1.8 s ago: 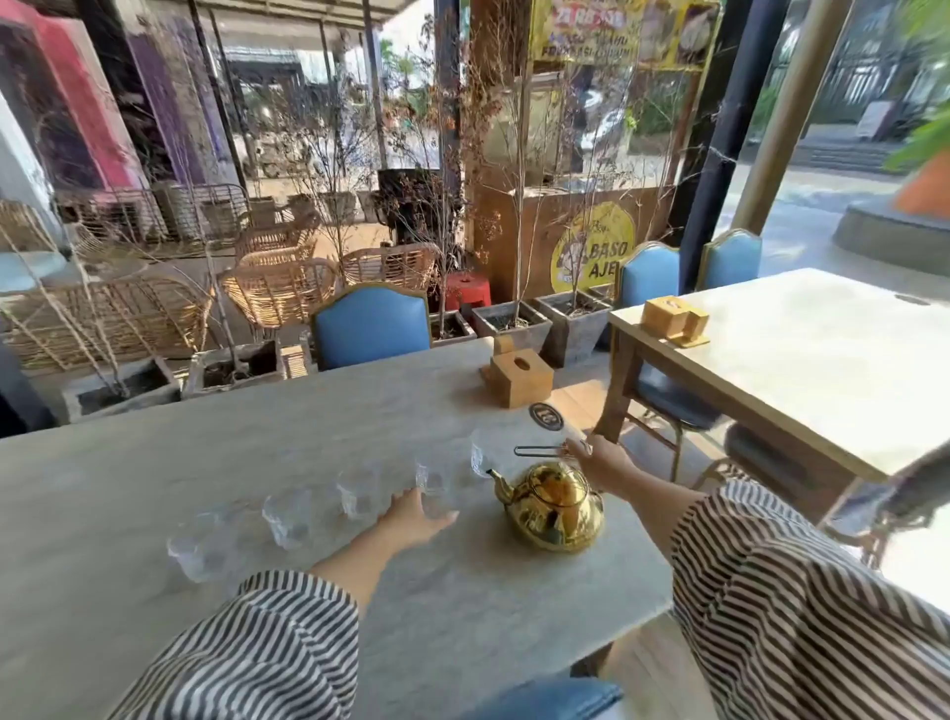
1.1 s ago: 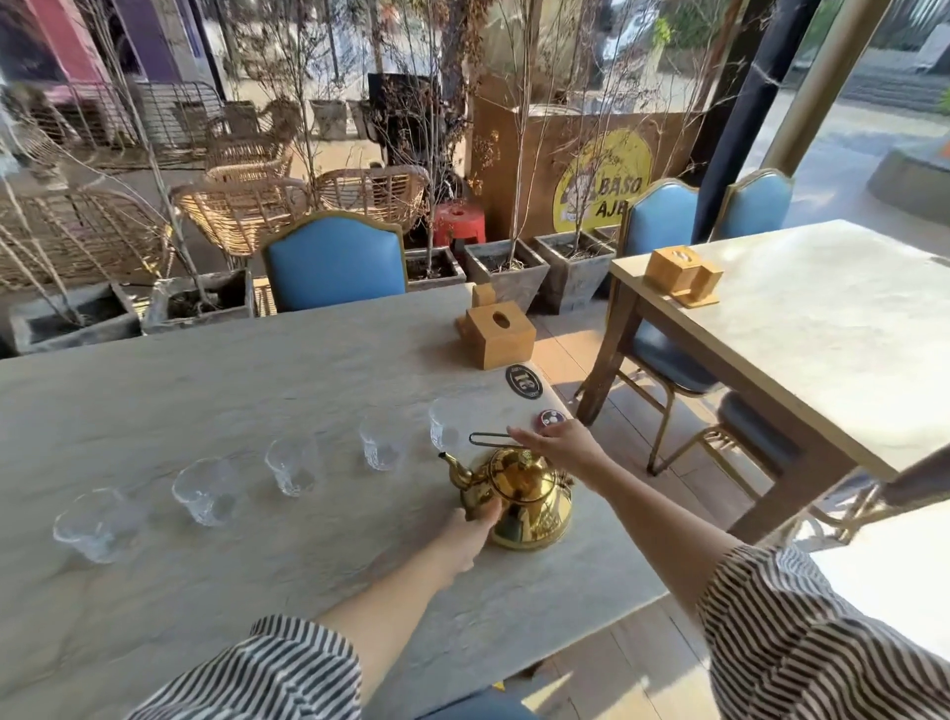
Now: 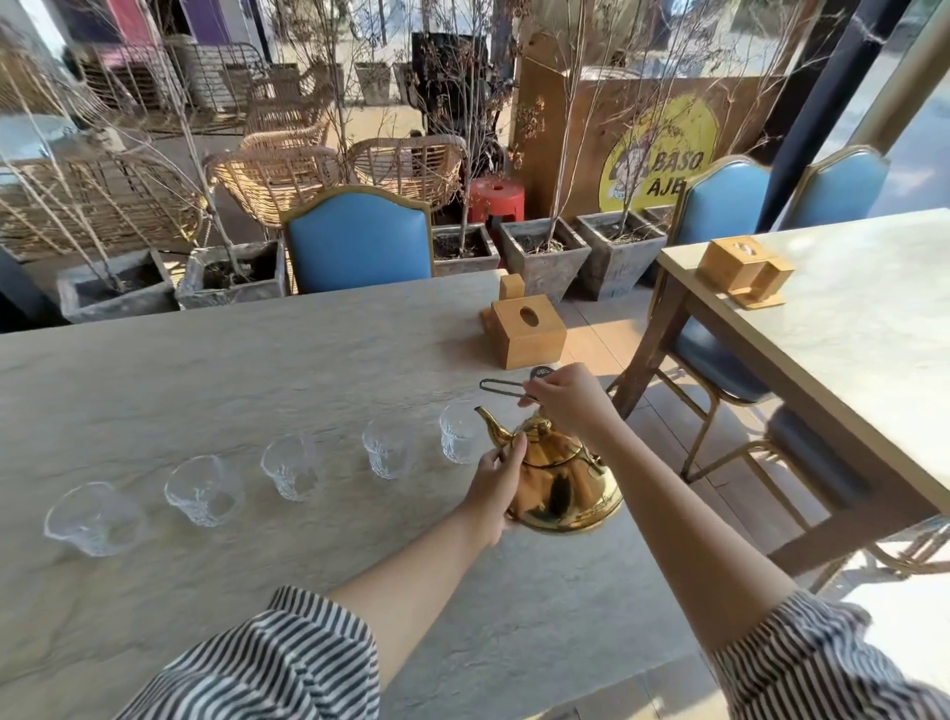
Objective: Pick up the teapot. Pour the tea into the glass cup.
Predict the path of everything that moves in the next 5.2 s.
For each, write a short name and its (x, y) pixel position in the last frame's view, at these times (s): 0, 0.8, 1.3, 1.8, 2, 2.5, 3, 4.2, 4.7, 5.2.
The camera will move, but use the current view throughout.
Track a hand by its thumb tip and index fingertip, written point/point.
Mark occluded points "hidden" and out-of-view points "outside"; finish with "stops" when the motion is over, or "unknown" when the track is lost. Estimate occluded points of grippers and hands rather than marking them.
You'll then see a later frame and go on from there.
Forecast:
gold metal teapot: (560, 481) (566, 465) (573, 459) (570, 461) (564, 466) (550, 478) (506, 493) (468, 490) (469, 482) (453, 498)
left hand: (528, 429)/(517, 451) (530, 418)/(545, 456) (535, 414)/(551, 453) (531, 414)/(546, 453) (527, 419)/(543, 461) (520, 425)/(508, 450) (472, 437)/(465, 464) (424, 433)/(455, 483) (427, 426)/(448, 481) (420, 437)/(440, 480)
right hand: (529, 379)/(520, 405) (512, 370)/(517, 385) (515, 359)/(523, 373) (510, 357)/(522, 375) (510, 360)/(521, 382) (522, 377)/(524, 410) (475, 384)/(471, 414) (415, 378)/(424, 385) (419, 360)/(421, 373) (421, 380)/(425, 398)

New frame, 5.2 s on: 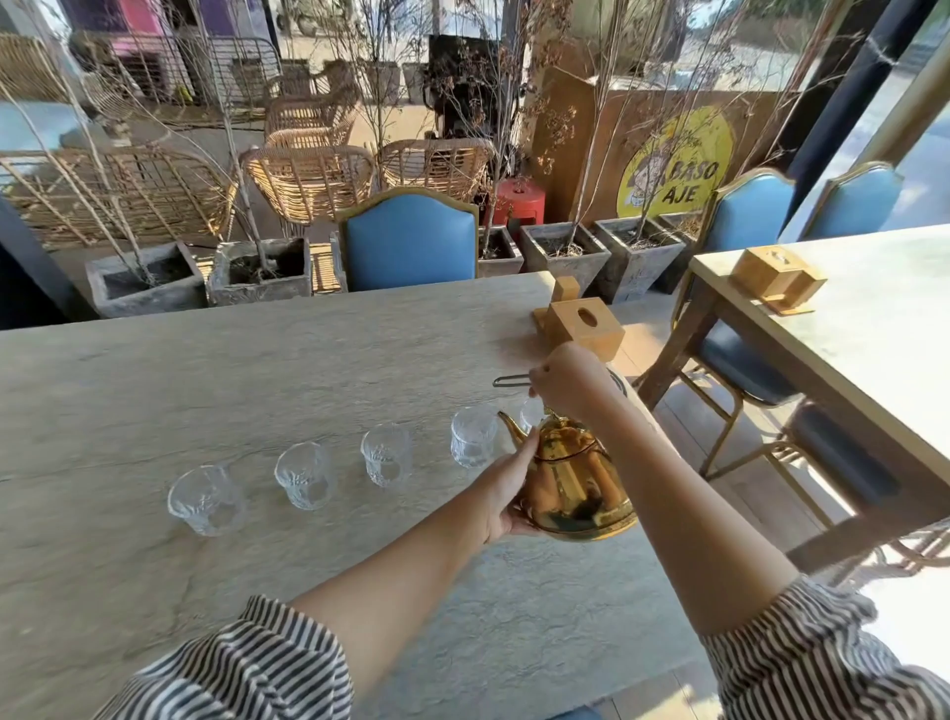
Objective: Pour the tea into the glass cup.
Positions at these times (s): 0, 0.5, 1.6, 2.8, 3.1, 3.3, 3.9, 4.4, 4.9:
gold metal teapot: (574, 481) (543, 494) (446, 522) (469, 499) (472, 502) (467, 504) (442, 519) (397, 527) (381, 523)
left hand: (543, 425)/(553, 466) (522, 443)/(506, 456) (416, 462)/(435, 506) (431, 439)/(453, 494) (431, 443)/(459, 491) (429, 445)/(458, 490) (413, 466)/(409, 480) (361, 470)/(374, 495) (339, 470)/(370, 506)
right hand: (539, 373)/(538, 390) (531, 396)/(530, 433) (414, 415)/(425, 436) (421, 370)/(424, 385) (421, 376)/(426, 395) (424, 384)/(429, 407) (425, 417)/(434, 451) (359, 421)/(371, 445) (315, 420)/(326, 433)

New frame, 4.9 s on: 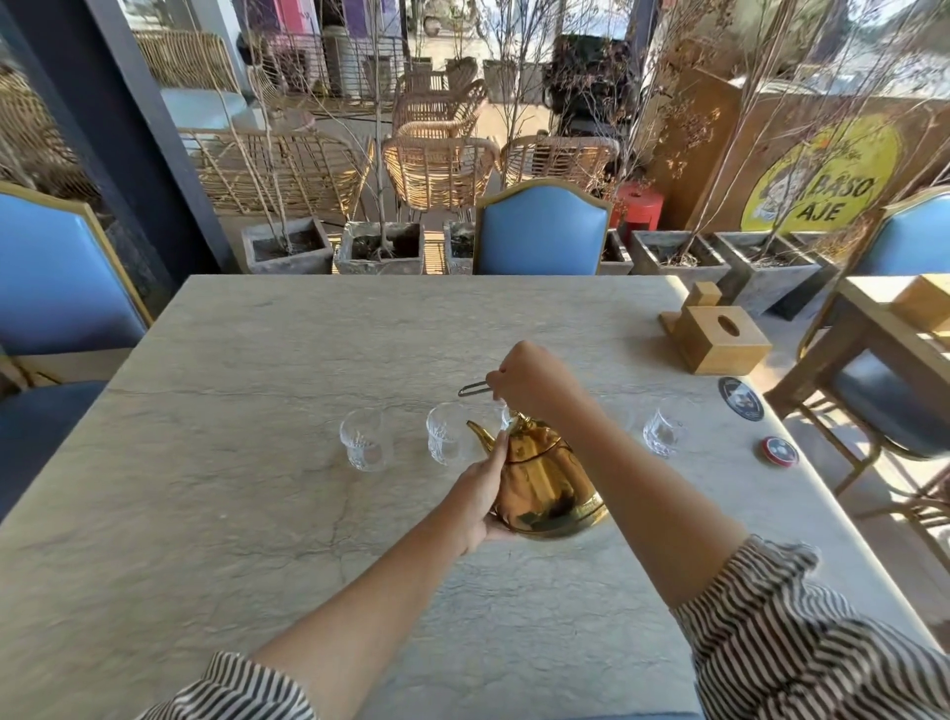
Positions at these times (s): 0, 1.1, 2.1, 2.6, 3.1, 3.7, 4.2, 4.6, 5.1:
gold metal teapot: (543, 482) (569, 460) (537, 487) (515, 484) (455, 488) (453, 470) (458, 462) (465, 454) (468, 454)
left hand: (510, 427)/(525, 467) (525, 410)/(545, 455) (510, 432)/(507, 465) (486, 430)/(471, 455) (419, 443)/(422, 471) (410, 428)/(427, 464) (414, 423)/(433, 463) (417, 413)/(443, 457) (419, 412)/(443, 456)
right hand: (496, 377)/(500, 391) (505, 347)/(509, 362) (511, 384)/(517, 405) (484, 375)/(489, 403) (407, 383)/(414, 404) (391, 369)/(395, 385) (393, 366)/(398, 388) (393, 355)/(399, 371) (392, 353)/(399, 375)

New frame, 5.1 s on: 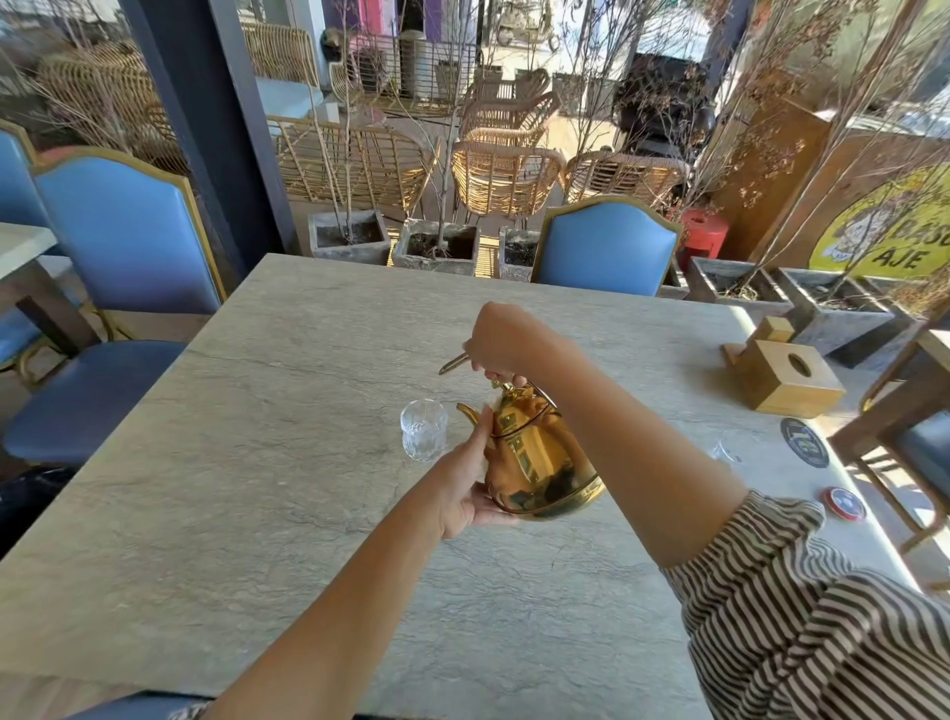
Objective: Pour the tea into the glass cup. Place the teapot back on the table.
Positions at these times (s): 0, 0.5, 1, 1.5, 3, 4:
gold metal teapot: (539, 457) (513, 469) (531, 484) (717, 568) (929, 604) (923, 587)
left hand: (495, 410)/(512, 456) (481, 419)/(492, 453) (502, 425)/(477, 435) (662, 475)/(588, 473) (854, 549)/(787, 547) (586, 515)/(573, 497)
right hand: (476, 349)/(481, 372) (466, 356)/(482, 382) (512, 373)/(518, 410) (701, 430)/(726, 497) (918, 521)/(910, 567) (728, 480)/(739, 431)

